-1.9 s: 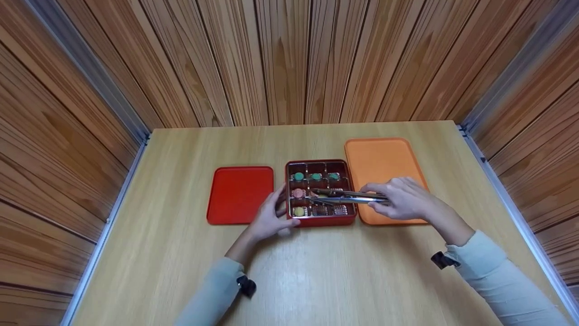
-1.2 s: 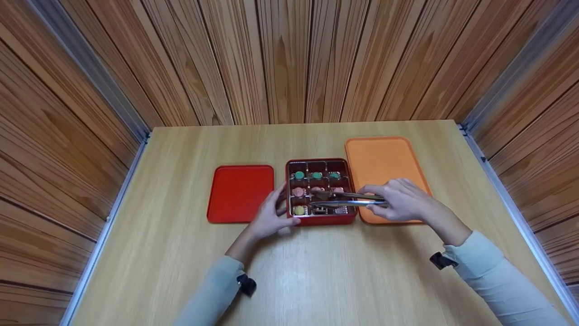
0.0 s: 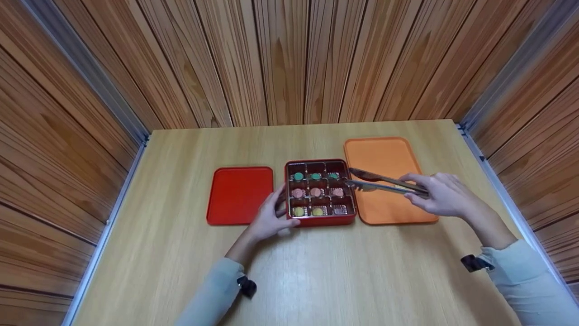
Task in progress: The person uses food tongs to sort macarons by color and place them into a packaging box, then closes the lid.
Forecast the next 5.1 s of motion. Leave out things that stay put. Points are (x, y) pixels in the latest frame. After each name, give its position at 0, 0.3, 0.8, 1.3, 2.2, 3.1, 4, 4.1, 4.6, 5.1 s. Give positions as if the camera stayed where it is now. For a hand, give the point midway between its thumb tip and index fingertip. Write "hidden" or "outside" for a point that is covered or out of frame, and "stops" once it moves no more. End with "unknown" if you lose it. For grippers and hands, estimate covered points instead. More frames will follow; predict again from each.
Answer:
metal food tongs: (389, 185) (399, 184) (412, 184) (421, 185) (426, 187) (422, 184) (398, 181) (394, 182) (381, 188) (372, 195)
right hand: (405, 192) (414, 191) (429, 191) (438, 193) (441, 197) (437, 193) (415, 189) (412, 190) (398, 195) (391, 202)

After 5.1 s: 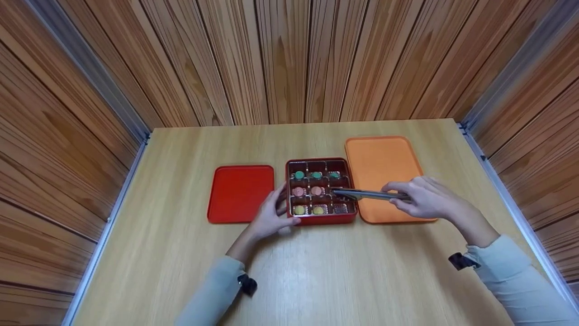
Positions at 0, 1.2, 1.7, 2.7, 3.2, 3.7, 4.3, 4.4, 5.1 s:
metal food tongs: (373, 194) (371, 192) (378, 184) (403, 166) (424, 163) (442, 161) (452, 164) stops
right hand: (392, 201) (390, 200) (393, 191) (420, 178) (439, 175) (454, 170) (463, 173) stops

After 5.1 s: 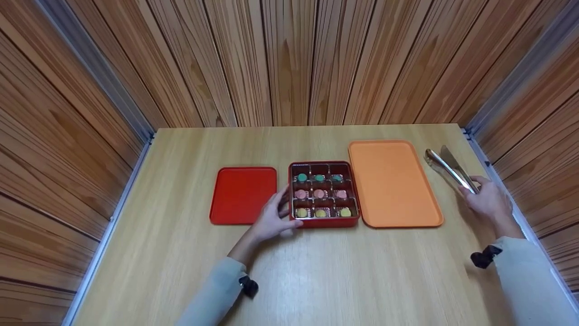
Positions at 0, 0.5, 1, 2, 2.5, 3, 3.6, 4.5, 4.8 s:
left hand: (301, 203) (301, 203) (300, 204) (283, 190) (256, 185) (235, 191) (212, 199) (221, 205) (223, 206)
right hand: (467, 183) (465, 187) (464, 187) (442, 163) (384, 150) (334, 150) (288, 159) (262, 171) (261, 174)

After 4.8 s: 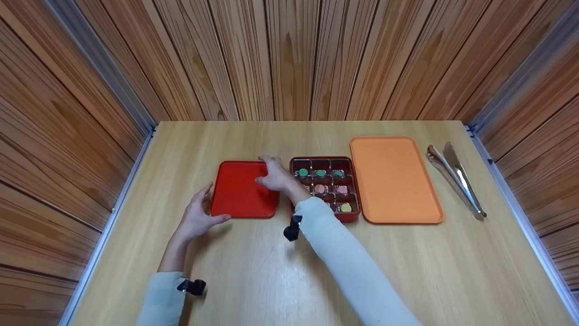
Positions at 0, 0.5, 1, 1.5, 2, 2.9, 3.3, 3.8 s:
red square lid: (246, 189) (244, 191) (237, 195) (236, 201) (236, 202) (242, 192) (254, 186) (275, 180)
left hand: (224, 200) (224, 203) (222, 206) (222, 214) (222, 216) (227, 208) (239, 202) (259, 195)
right hand: (262, 168) (260, 172) (263, 176) (267, 180) (265, 178) (267, 166) (279, 161) (300, 155)

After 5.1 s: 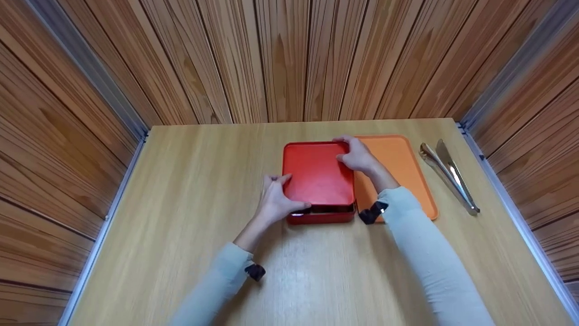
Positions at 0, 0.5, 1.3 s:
red square lid: (318, 174) (321, 159) (321, 149)
left hand: (305, 187) (295, 163) (287, 149)
right hand: (339, 148) (346, 132) (355, 140)

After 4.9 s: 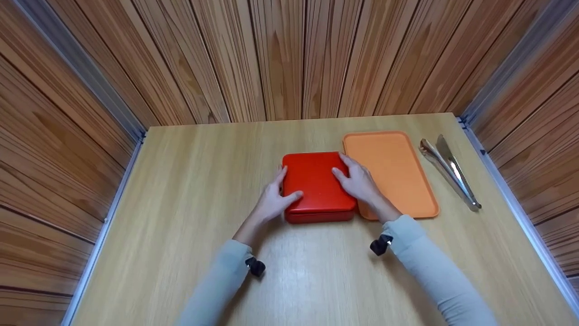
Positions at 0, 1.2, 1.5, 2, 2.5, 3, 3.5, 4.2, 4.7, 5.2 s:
left hand: (298, 178) (301, 177) (300, 174) (302, 168) (302, 167) (302, 167) (302, 166) (303, 167) (304, 175) (304, 175)
right hand: (341, 161) (341, 162) (341, 162) (334, 163) (334, 162) (335, 162) (335, 163) (336, 163) (334, 172) (333, 172)

